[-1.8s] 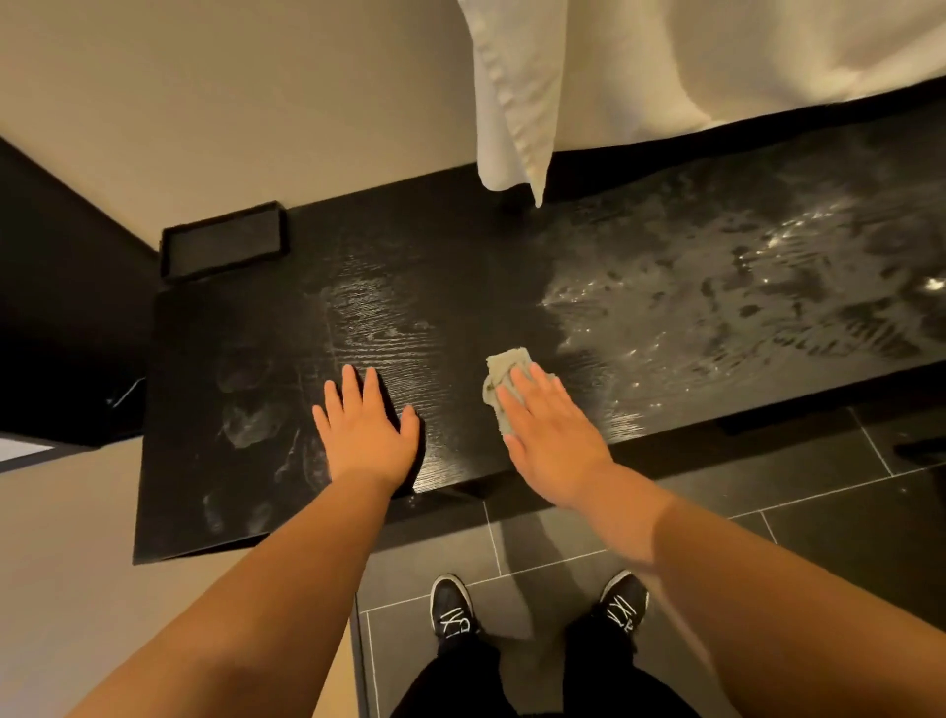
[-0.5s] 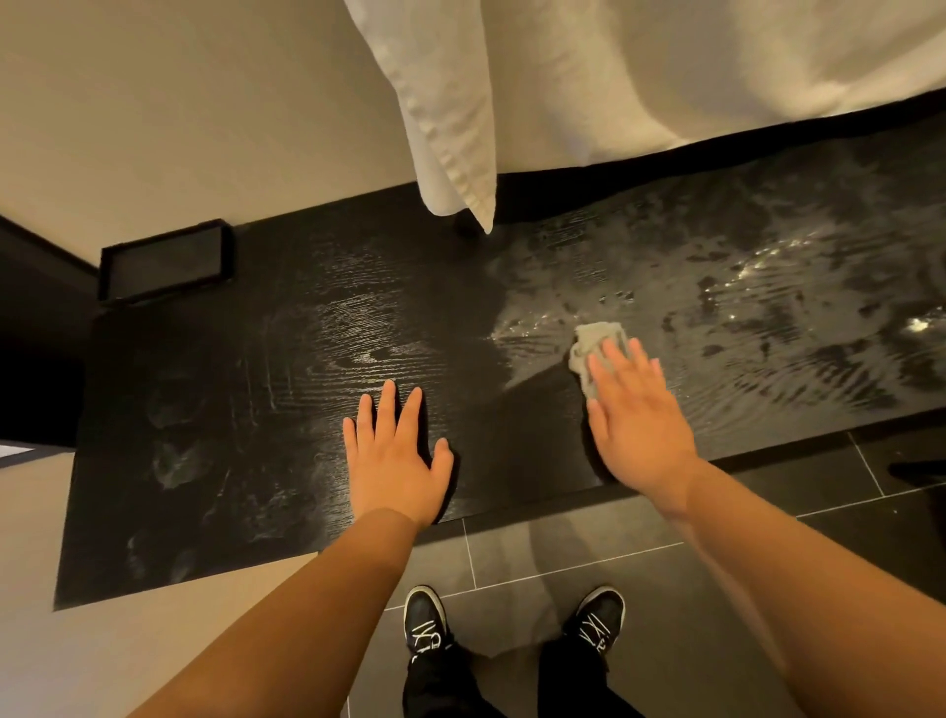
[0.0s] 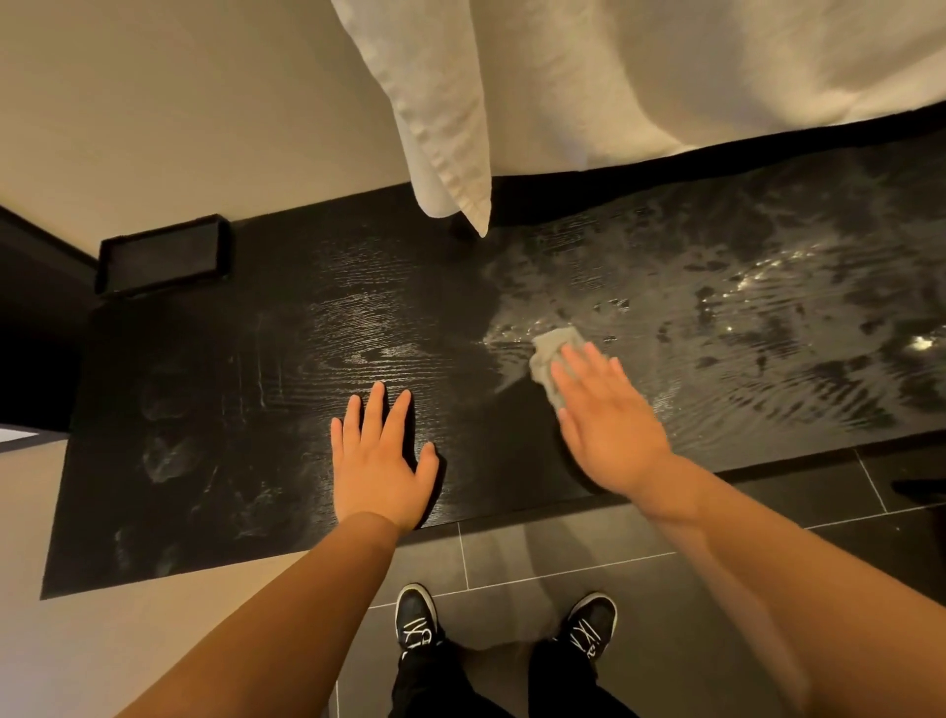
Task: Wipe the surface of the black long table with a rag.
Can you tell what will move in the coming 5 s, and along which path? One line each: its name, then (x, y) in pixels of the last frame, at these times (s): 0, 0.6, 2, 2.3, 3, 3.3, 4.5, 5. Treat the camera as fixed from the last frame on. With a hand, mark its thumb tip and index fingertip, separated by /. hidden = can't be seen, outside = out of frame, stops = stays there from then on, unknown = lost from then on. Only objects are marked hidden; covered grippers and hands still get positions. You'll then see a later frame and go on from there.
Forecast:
gray cleaning rag: (557, 363) (577, 336) (457, 333) (548, 296) (519, 302) (519, 301) (532, 212) (513, 218)
left hand: (427, 440)/(403, 393) (427, 439)/(402, 391) (416, 374)/(399, 332) (418, 370)/(401, 327) (429, 367)/(403, 327) (462, 340)/(430, 302) (472, 332)/(436, 295) (472, 333)/(436, 295)
right hand: (567, 410)/(562, 365) (579, 379)/(577, 338) (464, 388)/(457, 347) (547, 338)/(552, 308) (515, 350)/(514, 313) (535, 347)/(526, 311) (534, 251)/(534, 225) (514, 259)/(508, 228)

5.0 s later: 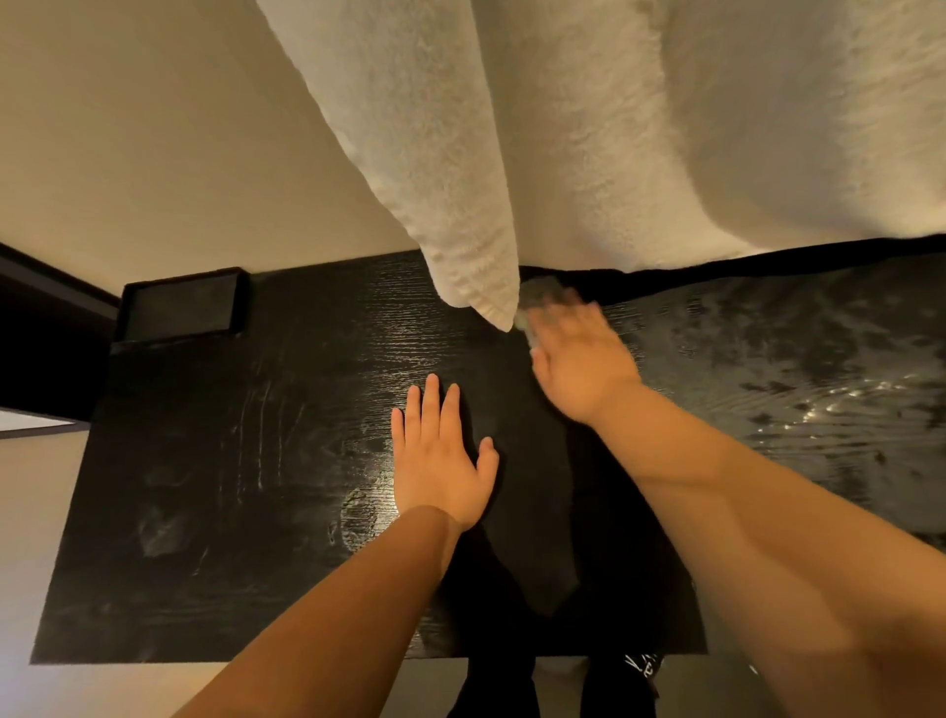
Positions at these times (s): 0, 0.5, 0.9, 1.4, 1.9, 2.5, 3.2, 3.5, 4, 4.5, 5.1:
gray cleaning rag: (542, 303) (617, 346) (580, 406) (606, 360) (615, 321) (638, 328) (774, 350) (693, 407) (730, 438) (821, 463) (830, 507)
left hand: (484, 435)/(450, 385) (485, 435)/(450, 386) (486, 433)/(458, 384) (582, 382)/(559, 334) (584, 383)/(559, 332) (584, 381)/(559, 332) (584, 381)/(559, 333) (592, 427)/(566, 372) (599, 476)/(577, 414) (584, 510)/(569, 446) (583, 511)/(568, 446)
right hand: (540, 352)/(536, 312) (620, 397)/(620, 350) (597, 478)/(584, 420) (624, 414)/(604, 371) (627, 372)/(610, 332) (662, 383)/(644, 340) (762, 402)/(766, 359) (685, 469)/(688, 415) (706, 496)/(720, 443) (778, 513)/(804, 466) (778, 565)/(807, 514)

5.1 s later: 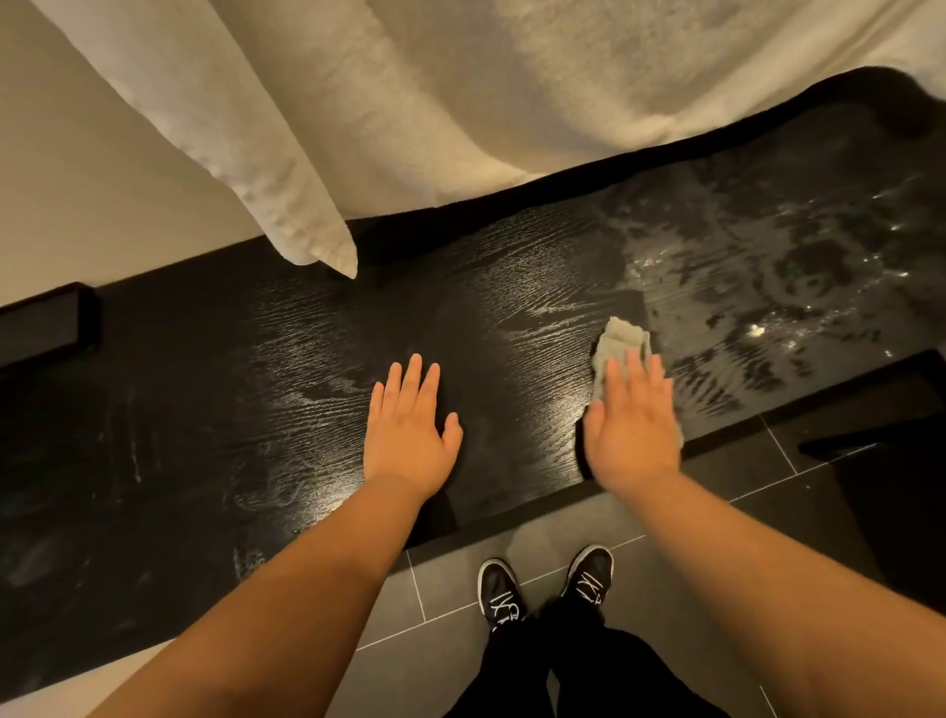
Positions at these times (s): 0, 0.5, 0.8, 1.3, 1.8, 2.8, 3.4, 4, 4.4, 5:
gray cleaning rag: (621, 352) (634, 347) (596, 366) (658, 339) (718, 298) (745, 252) (728, 244) (708, 235) (678, 235) (683, 221)
left hand: (449, 412)/(429, 366) (451, 408)/(429, 365) (553, 410)/(518, 363) (604, 381)/(567, 341) (603, 382)/(566, 343) (602, 347)/(567, 311) stops
right hand: (596, 405)/(613, 366) (631, 392)/(635, 352) (610, 426)/(596, 379) (667, 394)/(656, 346) (719, 357)/(709, 315) (749, 297)/(742, 266) (728, 291)/(719, 261) (703, 281)/(697, 249) (693, 274)/(676, 250) (694, 263)/(680, 240)

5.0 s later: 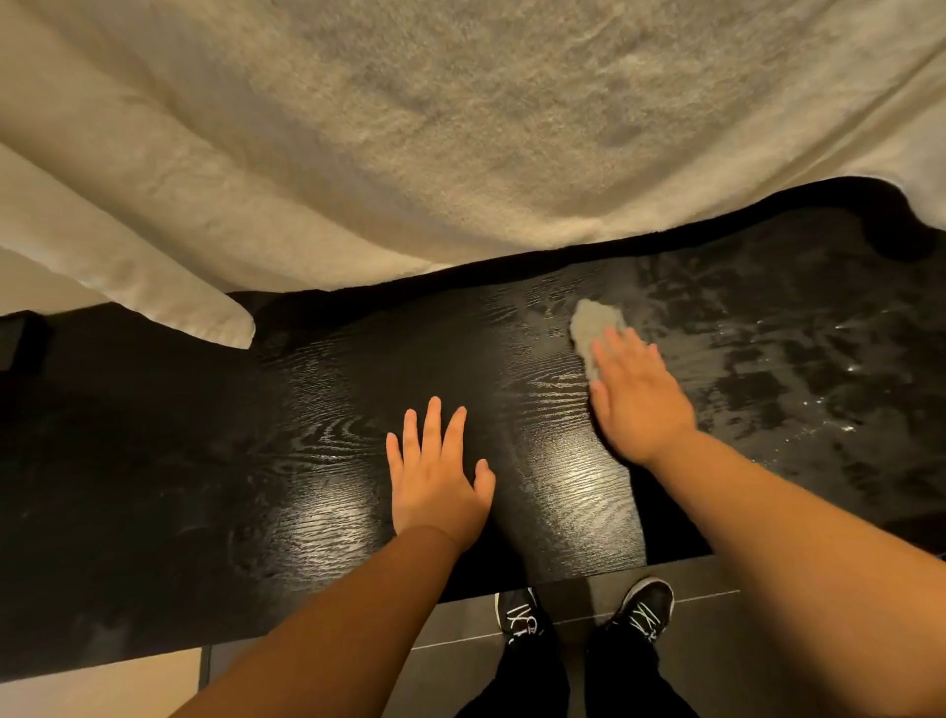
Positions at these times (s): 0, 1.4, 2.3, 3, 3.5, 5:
gray cleaning rag: (597, 330) (527, 310) (575, 266) (543, 279) (577, 279) (688, 411)
left hand: (481, 459)/(457, 408) (482, 359)/(455, 317) (482, 362)/(457, 321) (484, 359)/(457, 317) (483, 361)/(457, 320) (544, 400)/(518, 359)
right hand: (596, 382)/(599, 347) (528, 356)/(524, 319) (569, 294)/(575, 269) (546, 321)/(544, 293) (571, 324)/(579, 290) (694, 463)/(688, 416)

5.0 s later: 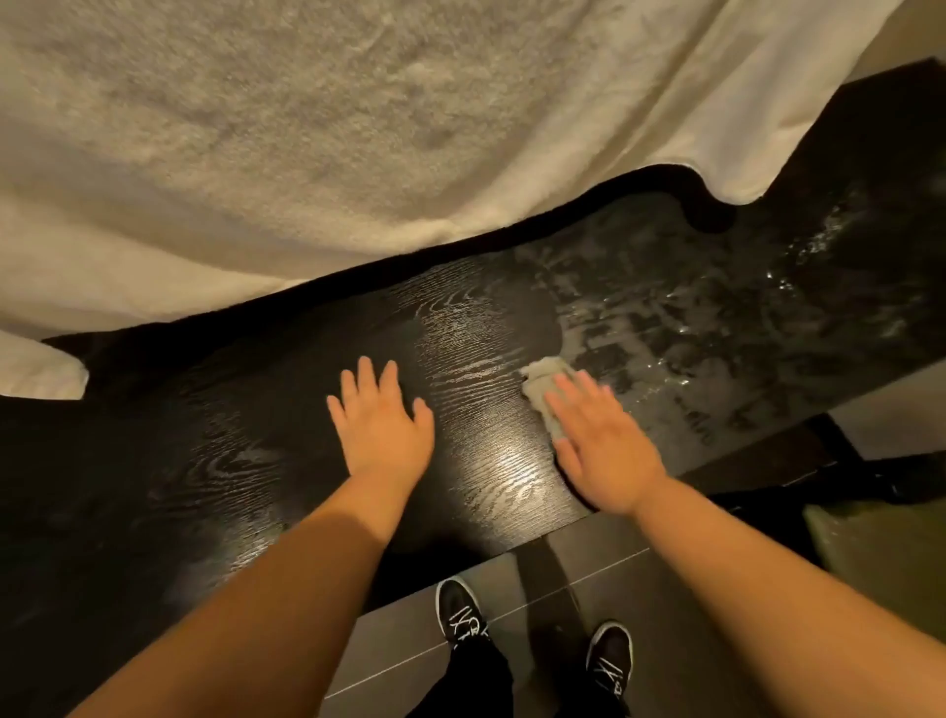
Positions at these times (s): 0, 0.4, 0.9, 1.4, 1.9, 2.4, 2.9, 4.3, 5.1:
gray cleaning rag: (550, 389) (526, 419) (544, 417) (579, 401) (598, 378) (617, 349) (646, 321) (547, 371) (610, 269)
left hand: (418, 402)/(389, 366) (507, 447)/(478, 398) (507, 445)/(478, 395) (505, 443)/(478, 394) (505, 443)/(477, 393) (509, 442)/(478, 393) (505, 443)/(477, 394) (511, 430)/(468, 390) (512, 387)/(479, 347)
right hand: (559, 437)/(552, 394) (544, 477)/(534, 429) (559, 479)/(544, 428) (597, 455)/(583, 406) (612, 436)/(599, 388) (618, 409)/(611, 355) (638, 373)/(633, 333) (576, 409)/(549, 376) (608, 311)/(607, 282)

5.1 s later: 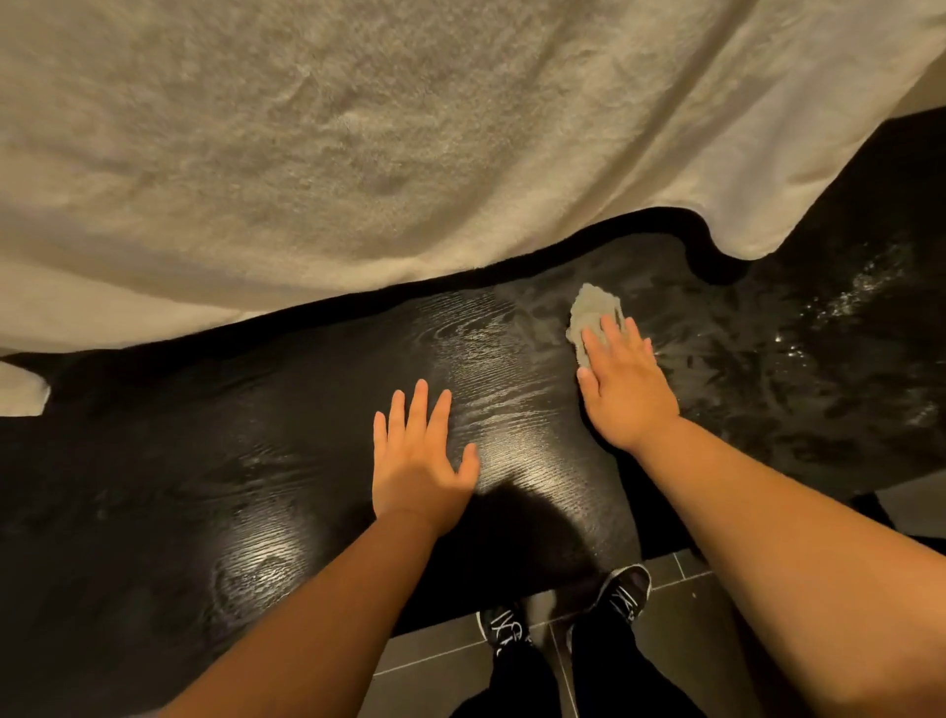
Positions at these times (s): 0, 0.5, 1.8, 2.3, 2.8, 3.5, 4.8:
gray cleaning rag: (594, 320) (586, 323) (517, 366) (518, 329) (529, 292) (512, 310) (597, 268)
left hand: (469, 443)/(443, 393) (469, 442)/(443, 392) (478, 362)/(456, 318) stops
right hand: (587, 367)/(592, 332) (578, 363)/(585, 331) (526, 422)/(512, 379) (527, 375)/(517, 339) (523, 335)/(523, 302) (521, 358)/(510, 319) (575, 296)/(586, 269)

